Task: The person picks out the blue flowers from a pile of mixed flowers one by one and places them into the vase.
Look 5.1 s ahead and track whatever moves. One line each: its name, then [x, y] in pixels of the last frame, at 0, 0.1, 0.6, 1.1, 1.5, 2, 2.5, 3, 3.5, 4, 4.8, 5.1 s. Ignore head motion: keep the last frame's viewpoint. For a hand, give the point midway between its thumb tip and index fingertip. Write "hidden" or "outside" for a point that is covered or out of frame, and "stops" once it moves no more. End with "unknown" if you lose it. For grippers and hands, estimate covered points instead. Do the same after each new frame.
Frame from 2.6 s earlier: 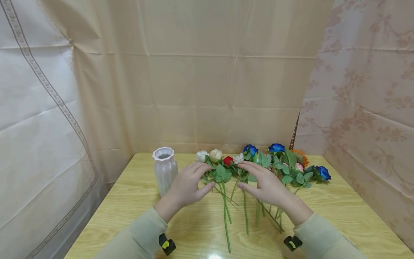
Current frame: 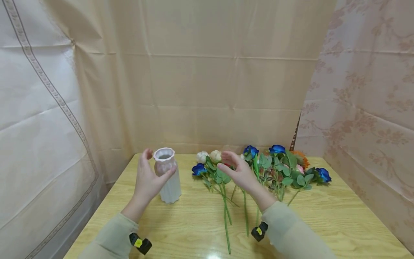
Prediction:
left hand: [163, 158] [163, 160] [164, 165] stops
right hand: [220, 158] [219, 159] [211, 164] [205, 166] [203, 167] [202, 166] [202, 162] [209, 163] [213, 175] [218, 186] [222, 197] [222, 196]

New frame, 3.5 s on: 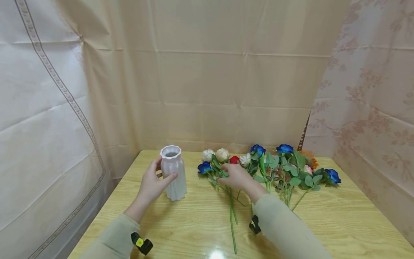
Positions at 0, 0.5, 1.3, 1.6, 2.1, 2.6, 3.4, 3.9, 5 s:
blue artificial rose: [204, 168] [204, 168] [204, 169] [204, 168] [203, 165] [201, 153] [223, 130] [225, 130] [230, 130]
right hand: [219, 173] [224, 185] [228, 196] [228, 195] [227, 191] [226, 184] [228, 171] [227, 171] [231, 171]

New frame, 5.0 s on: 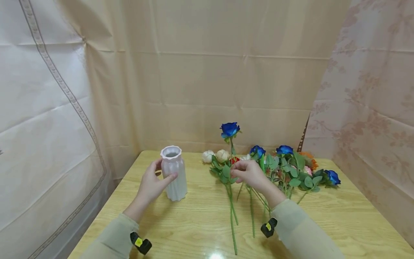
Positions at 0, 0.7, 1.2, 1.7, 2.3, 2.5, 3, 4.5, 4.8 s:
blue artificial rose: [230, 130] [233, 129] [232, 130] [231, 131] [229, 132] [229, 133] [230, 134] [223, 137] [221, 138]
left hand: [172, 166] [165, 158] [166, 151] [170, 148] [187, 152] [194, 153] [206, 154] [219, 161] [221, 163]
right hand: [231, 172] [233, 171] [233, 172] [233, 173] [232, 174] [232, 175] [232, 176] [227, 180] [226, 180]

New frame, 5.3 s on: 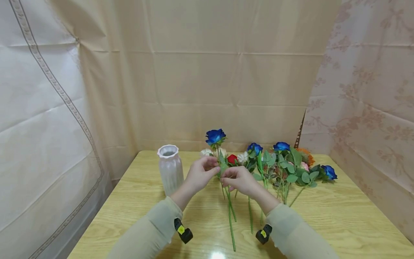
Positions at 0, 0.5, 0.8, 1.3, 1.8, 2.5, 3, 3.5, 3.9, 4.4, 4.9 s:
blue artificial rose: [215, 137] [216, 137] [216, 138] [216, 139] [213, 139] [211, 139] [206, 134] [200, 130] [194, 125] [189, 118] [184, 113]
left hand: [220, 164] [221, 166] [220, 168] [221, 168] [219, 168] [216, 168] [211, 164] [206, 159] [202, 155] [199, 149] [195, 144]
right hand: [222, 180] [222, 181] [221, 182] [221, 182] [221, 181] [224, 180] [226, 176] [225, 170] [224, 168] [221, 166] [219, 163]

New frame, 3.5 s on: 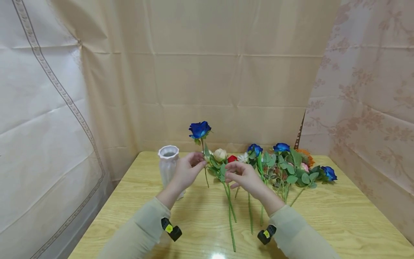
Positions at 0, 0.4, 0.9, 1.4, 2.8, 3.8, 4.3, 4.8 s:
blue artificial rose: [200, 130] [195, 126] [190, 119] [184, 114] [160, 99] [140, 95] [130, 92] [126, 91]
left hand: [206, 160] [202, 156] [199, 150] [195, 144] [179, 130] [165, 124] [159, 121] [153, 121]
right hand: [225, 170] [224, 168] [221, 167] [219, 163] [210, 155] [202, 150] [200, 150] [194, 148]

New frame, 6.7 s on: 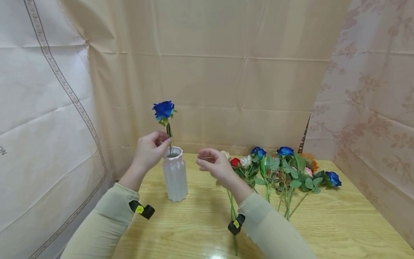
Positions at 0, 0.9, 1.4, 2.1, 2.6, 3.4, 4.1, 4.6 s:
blue artificial rose: [164, 111] [165, 131] [170, 141] stops
left hand: [171, 140] [172, 149] [167, 147] [160, 143] [162, 147] [168, 158] [173, 163] [174, 163]
right hand: [198, 158] [199, 163] [200, 159] [201, 154] [205, 157] [213, 162] [222, 164] [232, 162]

